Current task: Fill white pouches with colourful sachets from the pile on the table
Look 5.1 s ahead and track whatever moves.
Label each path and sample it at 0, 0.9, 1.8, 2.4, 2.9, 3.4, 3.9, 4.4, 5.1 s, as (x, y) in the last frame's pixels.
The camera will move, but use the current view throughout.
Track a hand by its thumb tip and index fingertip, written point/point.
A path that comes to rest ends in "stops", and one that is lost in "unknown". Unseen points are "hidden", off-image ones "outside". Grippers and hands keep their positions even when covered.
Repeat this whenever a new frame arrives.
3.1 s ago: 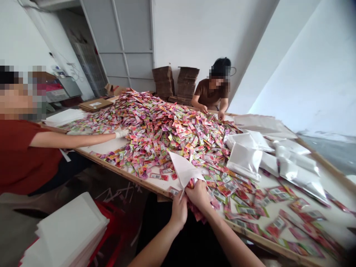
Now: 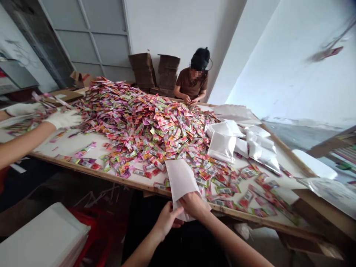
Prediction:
white padded pouch: (182, 185) (188, 196) (183, 182) (228, 134) (236, 135) stops
left hand: (182, 207)/(181, 206) (169, 205)/(171, 208) (177, 188)/(172, 188) (171, 200)/(172, 201) unknown
right hand: (181, 201)/(180, 200) (242, 254)/(233, 242) (197, 190)/(198, 191) (232, 151)/(231, 150) (179, 184)/(181, 174) (155, 158)/(160, 147) (181, 171)/(182, 162) (208, 166)/(204, 162) (192, 183)/(191, 176)

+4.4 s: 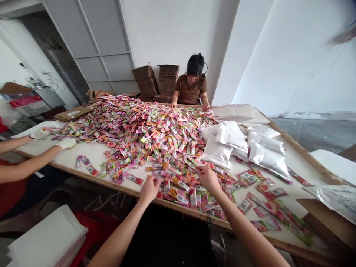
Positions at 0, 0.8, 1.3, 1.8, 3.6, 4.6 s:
bunch of colourful sachets: hidden hidden hidden (173, 163) (168, 160) (188, 182)
left hand: (163, 180)/(159, 180) (162, 167)/(163, 168) (163, 178)/(162, 175) (139, 168)/(137, 166) (145, 168)/(147, 162) (158, 183)/(156, 179)
right hand: (194, 171)/(192, 167) (181, 189)/(180, 182) (177, 170)/(176, 163) (174, 167)/(172, 164) (168, 165)/(167, 163) (183, 187)/(183, 183)

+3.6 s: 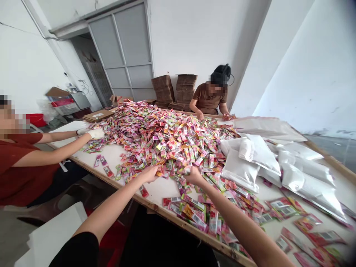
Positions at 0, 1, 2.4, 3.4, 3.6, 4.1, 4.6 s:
bunch of colourful sachets: (184, 171) (207, 201) (221, 211) (226, 222) (224, 222) (256, 206) (292, 212)
left hand: (160, 177)/(162, 171) (172, 196)/(170, 191) unknown
right hand: (184, 177)/(182, 175) (202, 206)/(202, 201) (216, 218)/(224, 209) (227, 235)/(227, 231) (225, 237)/(220, 228) (254, 210)/(253, 207) (278, 213)/(281, 214)

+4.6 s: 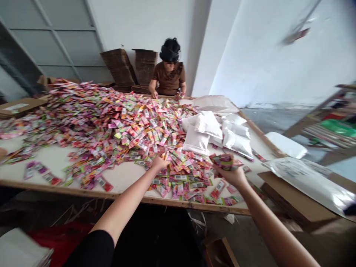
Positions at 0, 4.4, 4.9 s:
white padded pouch: hidden outside (120, 178)
left hand: (172, 162)/(167, 161) outside (127, 193)/(129, 187)

